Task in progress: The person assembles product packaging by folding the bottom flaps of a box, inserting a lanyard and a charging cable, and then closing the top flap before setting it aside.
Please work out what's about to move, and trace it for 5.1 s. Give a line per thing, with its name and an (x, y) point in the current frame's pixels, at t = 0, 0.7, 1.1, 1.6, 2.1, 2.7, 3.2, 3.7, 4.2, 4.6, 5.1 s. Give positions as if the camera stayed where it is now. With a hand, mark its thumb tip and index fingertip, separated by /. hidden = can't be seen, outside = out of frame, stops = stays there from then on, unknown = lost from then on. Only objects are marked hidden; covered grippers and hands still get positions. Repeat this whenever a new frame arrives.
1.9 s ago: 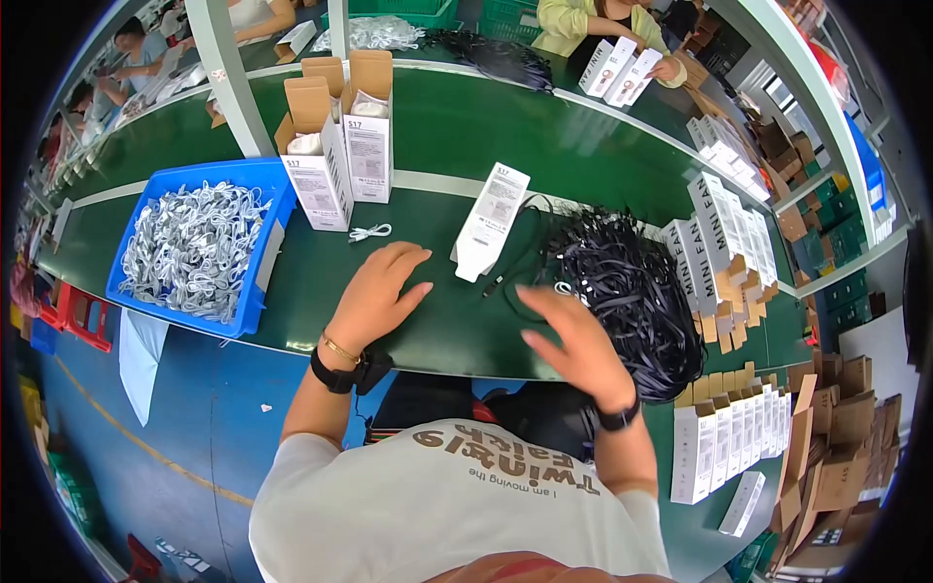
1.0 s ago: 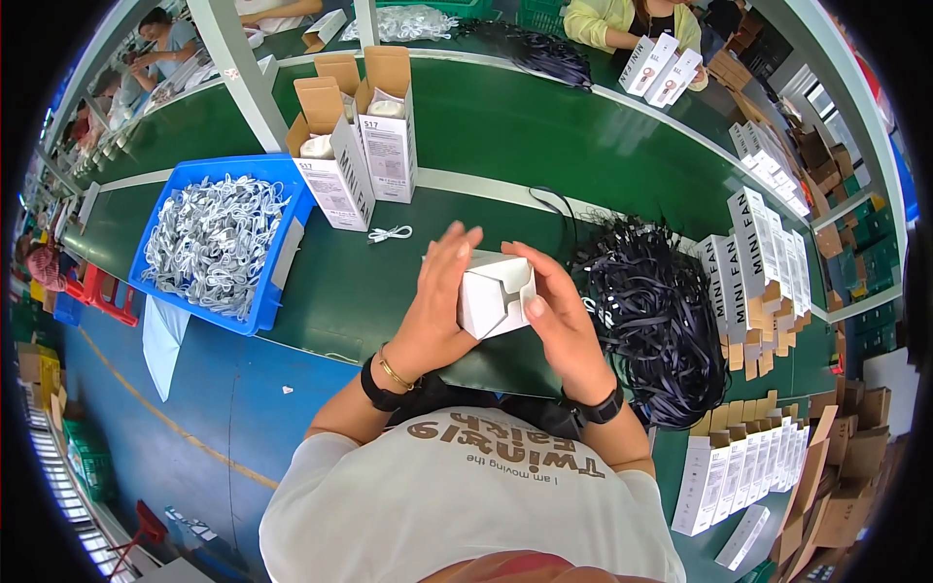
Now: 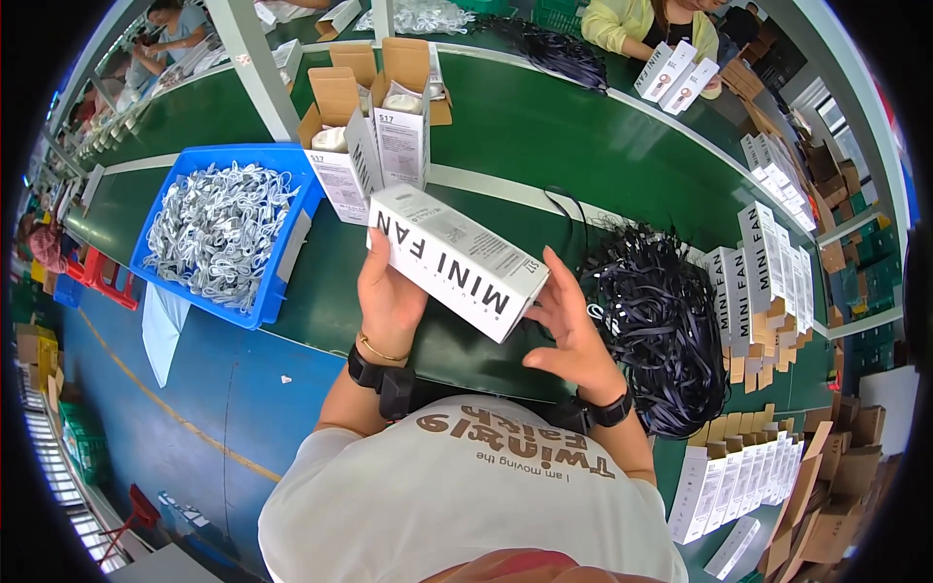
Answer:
white mini fan box: (456, 261) (511, 338) (502, 298) (494, 305) (484, 297) (490, 265) (551, 302) (554, 315) (551, 312) (564, 311) (595, 306)
left hand: (376, 230)/(403, 204) (481, 352)/(515, 280) (496, 314)/(536, 267) (483, 314)/(535, 287) (482, 314)/(523, 275) (502, 306)/(445, 208) (535, 347)/(555, 270) (549, 352)/(563, 293) (533, 346)/(549, 289) (536, 358)/(560, 250) (547, 355)/(519, 203)
right hand: (521, 351)/(534, 255) (541, 383)/(534, 310) (560, 332)/(565, 276) (551, 338)/(553, 290) (551, 328)/(577, 269) (521, 329)/(549, 270) (554, 340)/(578, 306) (539, 352)/(563, 322) (539, 354)/(566, 333) (565, 364)/(590, 296) (668, 355)/(650, 232)

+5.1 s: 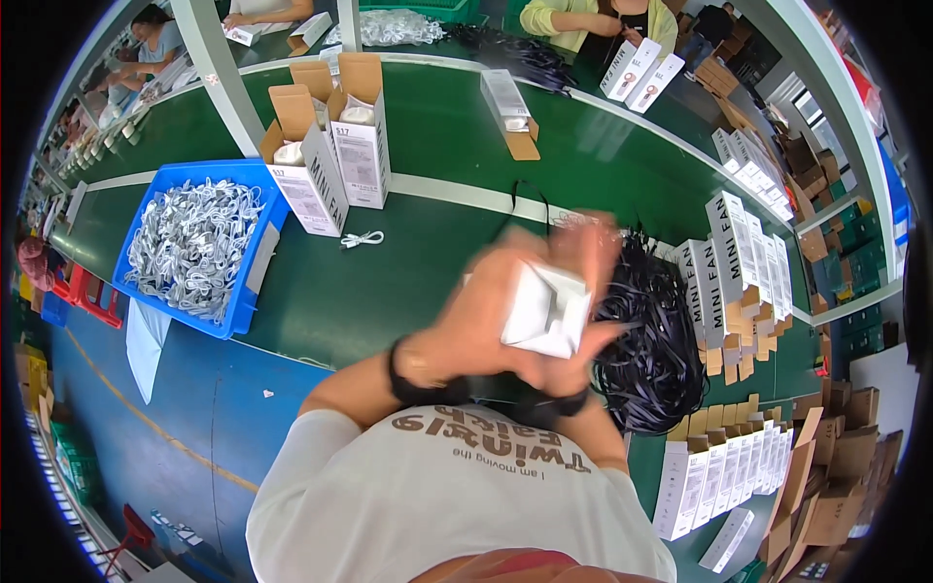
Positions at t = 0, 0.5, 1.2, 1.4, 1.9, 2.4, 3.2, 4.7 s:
white mini fan box: (544, 309) (517, 312) (513, 323) (515, 329) (525, 341) (522, 341) (520, 340) (443, 335)
left hand: (492, 360)/(465, 213) (513, 385)/(506, 267) (497, 392)/(519, 306) (494, 405)/(516, 316) (511, 428)/(539, 305) (516, 419)/(532, 301) (523, 399)/(536, 311) (462, 408)/(429, 282)
right hand: (623, 355)/(601, 232) (548, 401)/(573, 308) (514, 379)/(527, 346) (522, 386)/(532, 355) (543, 387)/(534, 345) (547, 390)/(534, 352) (550, 381)/(532, 344) (442, 359)/(461, 320)

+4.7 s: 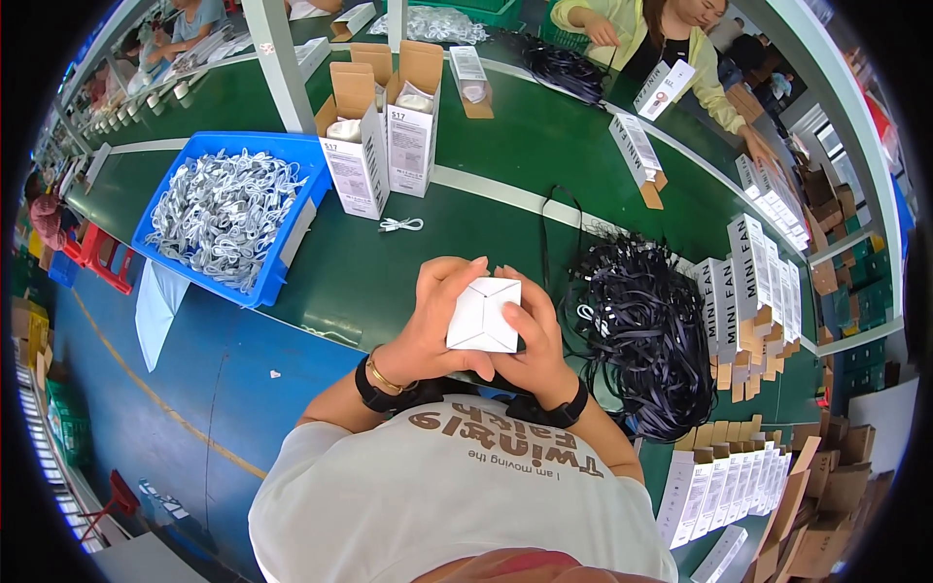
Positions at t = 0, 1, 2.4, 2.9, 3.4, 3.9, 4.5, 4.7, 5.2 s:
white mini fan box: (484, 313) (475, 301) (503, 277) (534, 284) (763, 509) (715, 555) (712, 545) stops
coiled white charging cable: (590, 316) (590, 316) (590, 316) (590, 316) (590, 316) (590, 316) (596, 293) (579, 270) (435, 202)
left hand: (496, 387)/(478, 260) (442, 399)/(428, 339) (496, 314)/(481, 237) (511, 282)/(487, 203) (547, 387)/(584, 363) (499, 359)/(521, 337) (513, 306)/(533, 282) (586, 284)/(604, 244) (444, 212)/(448, 200)
right hand: (475, 340)/(506, 299) (489, 306)/(484, 265) (511, 311)/(498, 278) (497, 347)/(554, 291) (728, 516)/(769, 517) (734, 525)/(753, 513) (598, 297)/(600, 284) (594, 274)/(597, 261) (591, 312)/(587, 291)

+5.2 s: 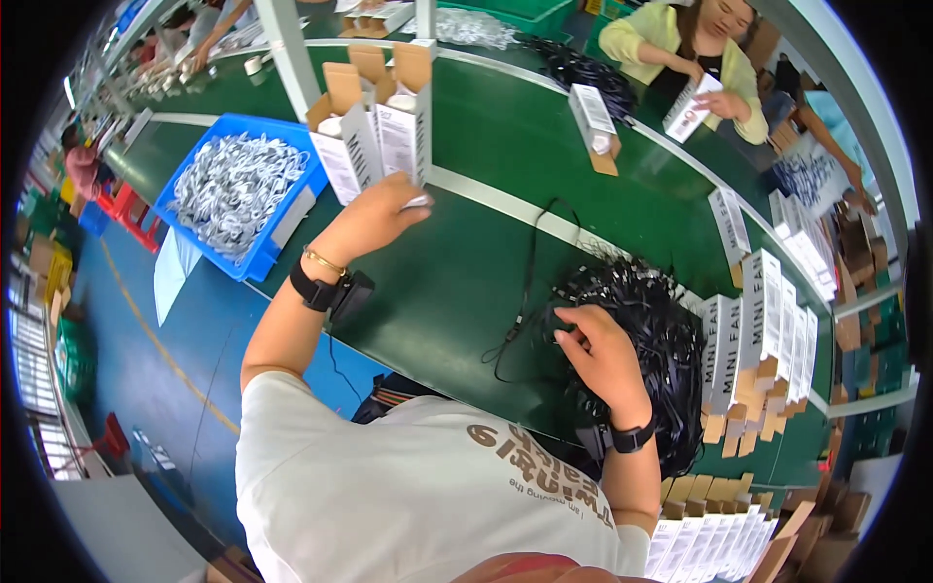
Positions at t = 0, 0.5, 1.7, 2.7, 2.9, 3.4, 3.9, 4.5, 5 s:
coiled white charging cable: (418, 201) (414, 228) (341, 118) (524, 246) (526, 232) (535, 284) (557, 262) (583, 299) (566, 265)
black lanyard: (532, 277) (529, 266) (478, 180) (621, 286) (621, 267) (568, 290) (609, 287) (599, 288) (550, 292)
left hand: (425, 212)/(432, 201) (405, 231)/(414, 219) (388, 131)/(427, 144) (547, 285)/(564, 282) (533, 242)/(545, 233) (537, 276)/(547, 267) (553, 276)/(575, 261) (560, 296)/(583, 279) (555, 273)/(556, 262)
right hand: (565, 333)/(562, 311) (536, 293)/(540, 283) (598, 266)/(599, 263) (777, 375)/(791, 319) (754, 382)/(771, 348) (587, 311)/(612, 286) (663, 328)/(653, 323) (604, 310)/(611, 296) (551, 314)/(558, 300)

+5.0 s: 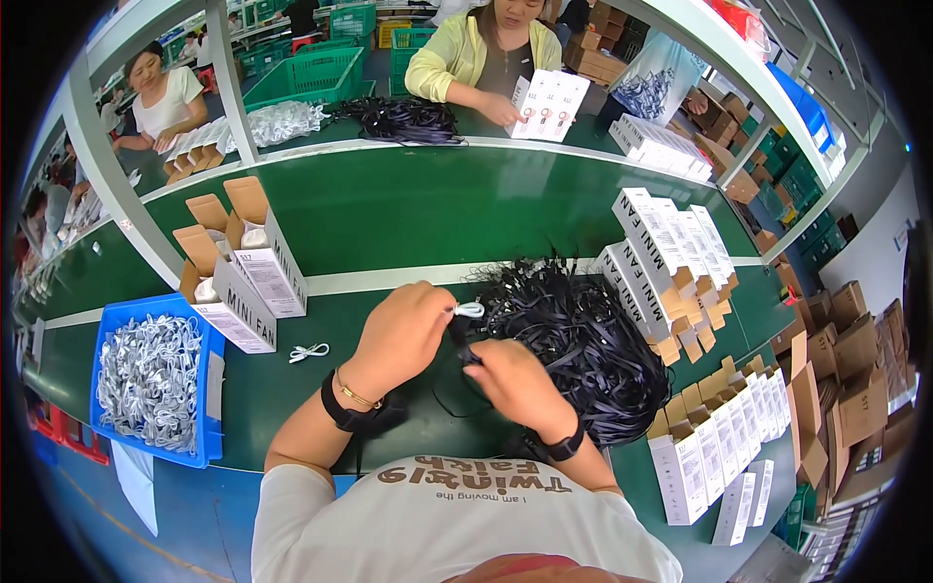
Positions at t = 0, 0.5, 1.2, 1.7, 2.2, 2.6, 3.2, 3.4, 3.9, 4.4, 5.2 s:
white mini fan box: (233, 309) (233, 309) (233, 309) (238, 305) (392, 345) (423, 356) (431, 370) (429, 371) (431, 368) (432, 364) (440, 376)
coiled white charging cable: (466, 310) (490, 366) (492, 324) (457, 341) (448, 449) (413, 374) (429, 377) (430, 409) (432, 365) (427, 384) hidden
black lanyard: (465, 343) (494, 352) (483, 329) (454, 351) (438, 438) (420, 389) (446, 382) (448, 408) (446, 378) hidden hidden
left hand: (460, 322)/(456, 313) (466, 356)/(471, 344) (434, 347)/(440, 325) (233, 292)/(172, 267) (397, 374)/(350, 311) (438, 392)/(406, 324) (444, 401)/(413, 347) (448, 400)/(407, 342) unknown
right hand: (477, 356)/(475, 343) (483, 337)/(481, 327) (506, 326)/(482, 297) (464, 350)/(450, 337) (446, 417)/(440, 392) (431, 391)/(422, 367) (452, 401)/(448, 381) (454, 410)/(449, 393) (466, 371)/(458, 358) (450, 410)/(441, 385) (469, 386)/(447, 362)

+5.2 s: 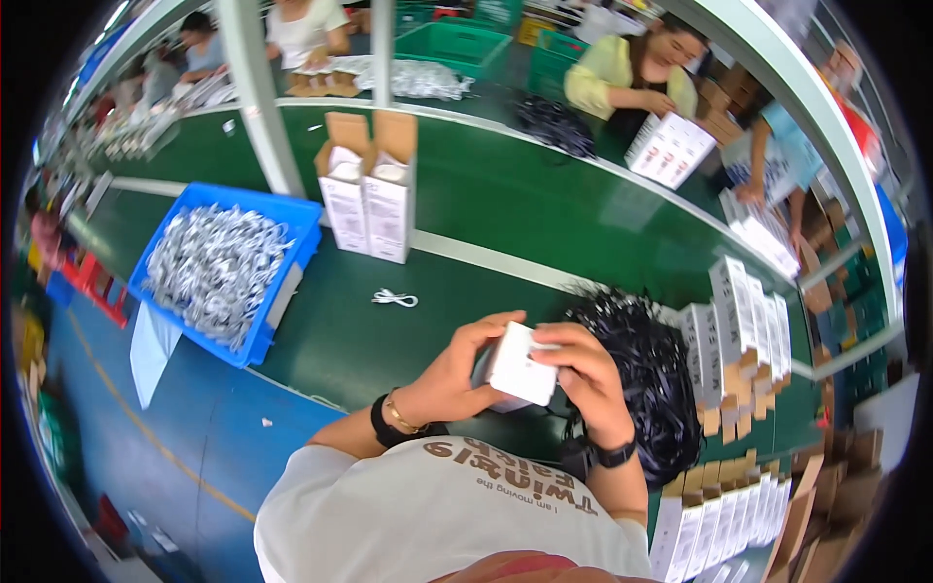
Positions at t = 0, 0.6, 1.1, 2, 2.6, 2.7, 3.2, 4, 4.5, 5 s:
white mini fan box: (520, 366) (514, 366) (517, 361) (543, 371) (638, 412) (674, 445) outside outside stops
white mini fan box: (389, 204) (389, 204) (389, 204) (389, 204) (377, 203) (384, 201) (398, 211) (493, 272) (499, 283) (512, 289)
white mini fan box: (345, 200) (345, 200) (345, 200) (345, 200) (344, 203) (351, 199) (369, 214) (445, 248) (453, 251) (463, 277)
left hand: (513, 391)/(509, 330) (522, 393)/(519, 322) (511, 393)/(517, 327) (384, 212)/(372, 170) (351, 185)/(346, 150) (352, 177)/(349, 142) (367, 188)/(373, 150) (475, 267)/(478, 244) (476, 276)/(489, 254) (544, 440)/(572, 381)
right hand: (550, 383)/(540, 355) (545, 375)/(531, 356) (526, 400)/(510, 373) (502, 400)/(582, 341) (586, 434)/(644, 391) (626, 464)/(684, 433) outside (576, 437)/(576, 417) (574, 404)/(578, 402) (524, 406)/(529, 403)

